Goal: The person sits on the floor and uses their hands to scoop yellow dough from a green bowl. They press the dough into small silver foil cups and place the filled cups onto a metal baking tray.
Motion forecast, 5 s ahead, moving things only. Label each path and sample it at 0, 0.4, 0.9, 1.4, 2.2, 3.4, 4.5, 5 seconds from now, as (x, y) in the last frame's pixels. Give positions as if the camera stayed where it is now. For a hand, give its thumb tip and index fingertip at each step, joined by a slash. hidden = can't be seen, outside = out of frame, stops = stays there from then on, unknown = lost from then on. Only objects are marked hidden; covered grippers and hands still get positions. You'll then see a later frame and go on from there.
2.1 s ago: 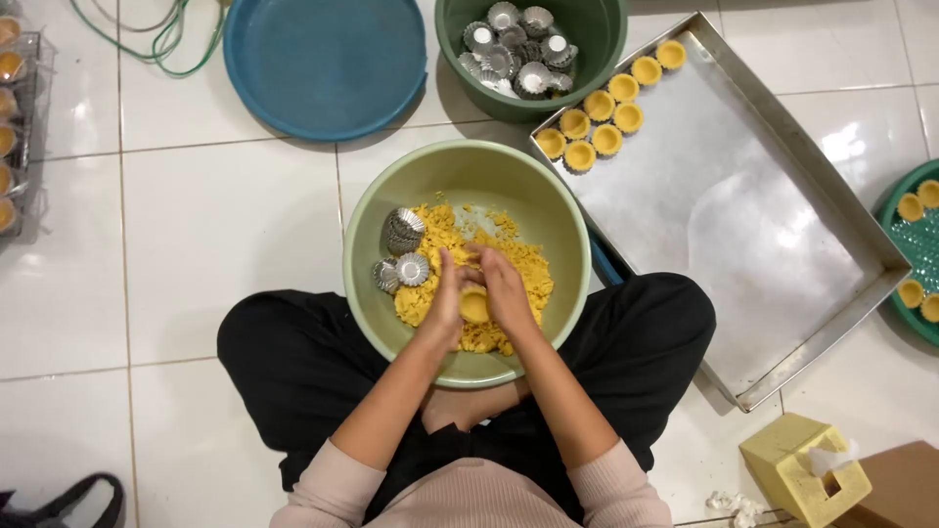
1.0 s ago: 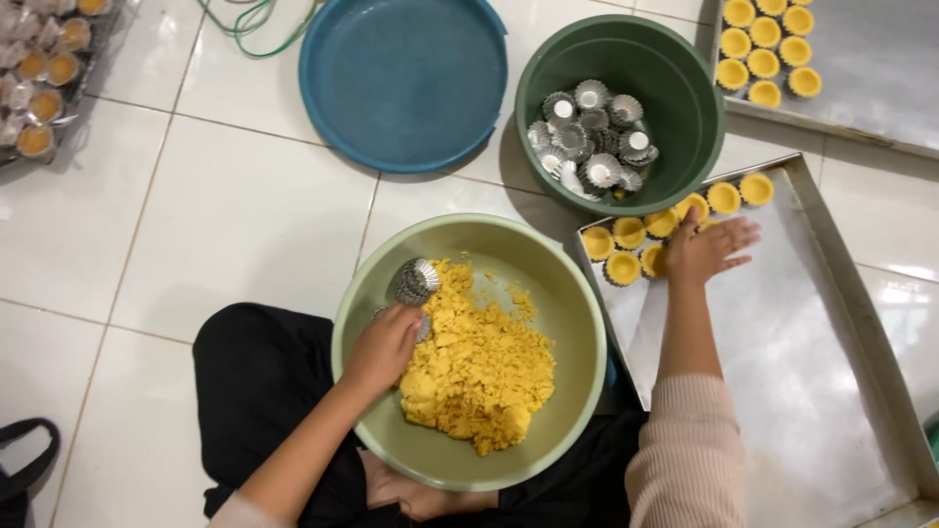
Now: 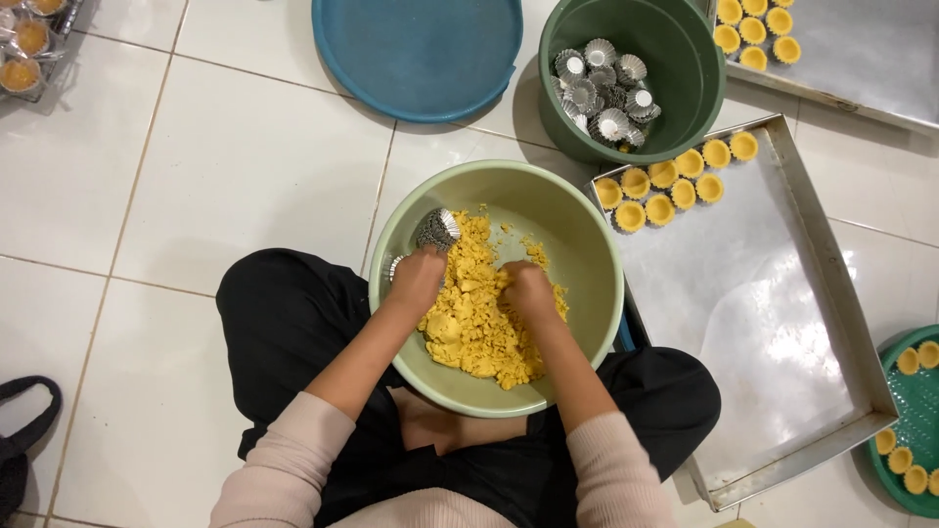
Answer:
left hand: (426, 272)/(434, 270) (427, 266)/(433, 264) (426, 271)/(432, 263) (438, 268)/(434, 258) (460, 246)/(497, 278) (494, 286)/(491, 288) (498, 291)/(487, 284) (497, 292)/(484, 287)
right hand: (513, 283)/(505, 269) (487, 323)/(481, 309) (499, 311)/(508, 293) (520, 284)/(515, 292) (551, 271)/(531, 234) (487, 304)/(499, 290) stops

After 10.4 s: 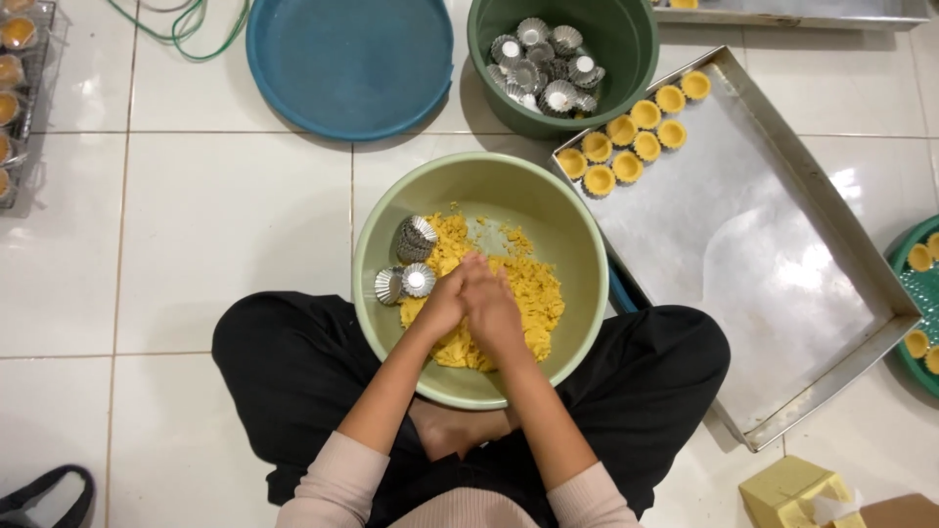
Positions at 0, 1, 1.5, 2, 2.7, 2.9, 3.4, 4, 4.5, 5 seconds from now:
left hand: (483, 279)/(486, 258) (476, 284)/(480, 273) (480, 288)/(482, 279) (475, 284)/(478, 276) (473, 298)/(476, 274) (476, 304)/(481, 279) (477, 295)/(478, 271) (482, 291)/(481, 271) (479, 287)/(482, 272) (476, 282)/(472, 272)
right hand: (466, 287)/(466, 265) (492, 271)/(503, 255) (492, 276)/(498, 254) (485, 267)/(477, 256) (459, 298)/(459, 275) (469, 280)/(468, 276) (459, 296)/(455, 269) (462, 289)/(460, 271) (484, 275)/(484, 273) (484, 275)/(486, 273)

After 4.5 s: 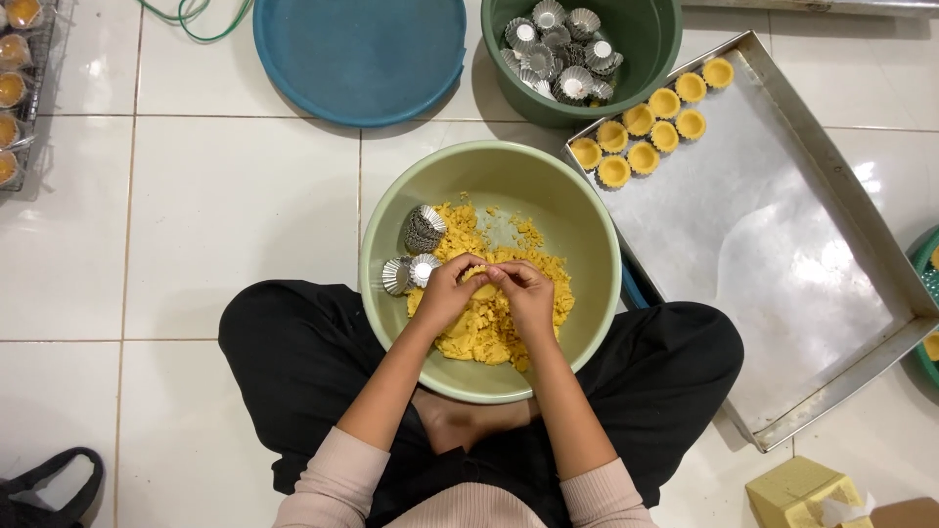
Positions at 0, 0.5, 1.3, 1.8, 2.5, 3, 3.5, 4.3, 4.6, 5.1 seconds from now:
fluted silver foil cup: (480, 280) (481, 278) (478, 281) (506, 301) (498, 298) (496, 317) (487, 291) stops
left hand: (488, 279)/(492, 264) (485, 275)/(481, 264) (451, 247)/(477, 260) (449, 254)/(503, 283) (465, 255)/(504, 275) (500, 273)/(516, 291) (460, 260)/(480, 275) (487, 286)/(485, 280) (491, 289)/(497, 279) (489, 287)/(484, 278)
right hand: (493, 267)/(493, 265) (493, 268)/(495, 265) (545, 257)/(513, 257) (559, 241)/(507, 244) (548, 237)/(502, 241) (483, 254)/(463, 267) (499, 289)/(506, 273) (526, 277)/(516, 278) (499, 285)/(501, 280) (502, 290)/(502, 280)

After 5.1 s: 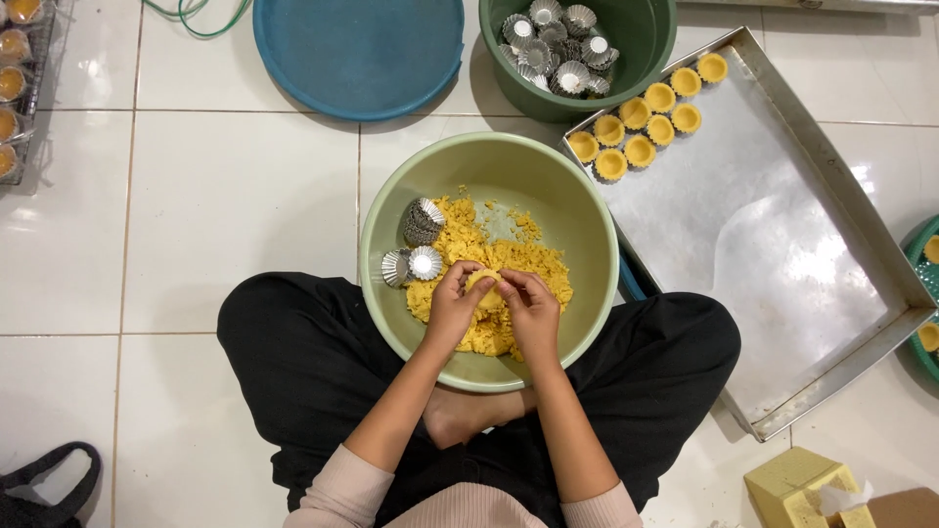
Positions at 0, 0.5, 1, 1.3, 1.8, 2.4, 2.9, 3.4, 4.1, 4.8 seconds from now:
fluted silver foil cup: (486, 286) (485, 290) (489, 295) (497, 317) (487, 301) (478, 296) (481, 299) (477, 281) (479, 287) (649, 192)
left hand: (487, 278)/(483, 269) (488, 281)/(479, 272) (466, 272)/(485, 274) (503, 265)/(519, 281) (457, 250)/(491, 283) (454, 243)/(477, 275) (465, 237)/(480, 276) (451, 244)/(461, 266) (428, 242)/(485, 268) (501, 241)/(493, 249)
right hand: (500, 281)/(501, 271) (506, 278)/(506, 269) (539, 258)/(527, 242) (494, 257)/(473, 269) (524, 244)/(486, 243) (487, 310)/(498, 272) (484, 297)/(476, 272) (471, 273)/(483, 239) (486, 286)/(483, 231) (632, 201)/(654, 176)

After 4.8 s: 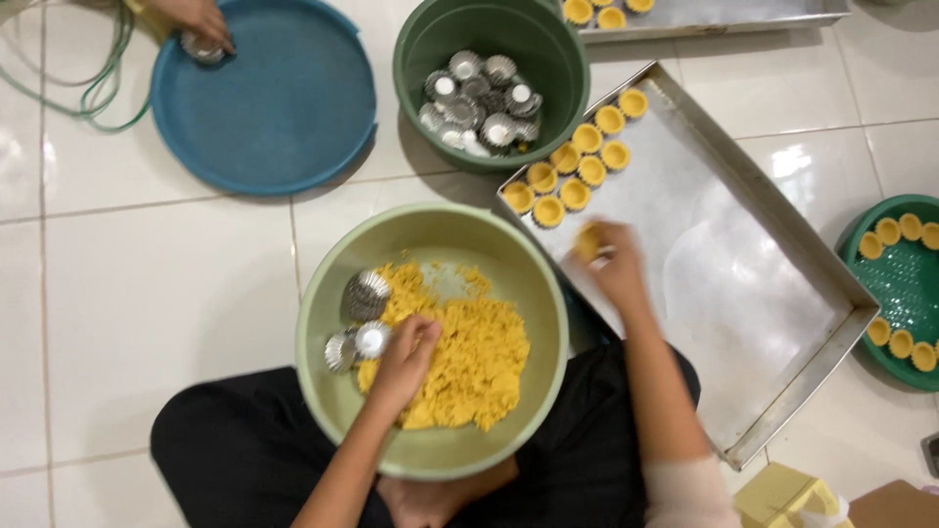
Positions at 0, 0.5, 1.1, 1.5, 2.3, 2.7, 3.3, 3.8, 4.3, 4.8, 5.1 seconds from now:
fluted silver foil cup: (591, 245) (639, 146) (647, 148) (641, 155) stops
fluted silver foil cup: hidden hidden hidden (380, 290) (385, 319) (377, 316) (392, 323) (389, 324) (403, 330) (433, 340) (437, 346)
lump of yellow dough: hidden hidden hidden hidden (457, 328) (459, 340) (475, 338) (478, 344) hidden hidden hidden
left hand: (443, 323)/(440, 326) (381, 337)/(360, 332) (379, 316)/(359, 294) (382, 313)/(388, 307) (374, 282)/(389, 298) (365, 284)/(382, 301) (388, 298)/(396, 304) (382, 297)/(393, 300) (386, 292)/(403, 309) (404, 304)/(458, 320) (396, 308)/(460, 346)
right hand: (576, 256)/(593, 230) (635, 125)/(660, 134) (603, 130)/(632, 118) (445, 375)/(437, 312) (451, 336)/(446, 314) (458, 315)/(449, 323) (463, 336)/(460, 331) (461, 356)/(468, 346) (490, 302)/(480, 350) (422, 313)/(439, 276) (452, 312)/(460, 285)

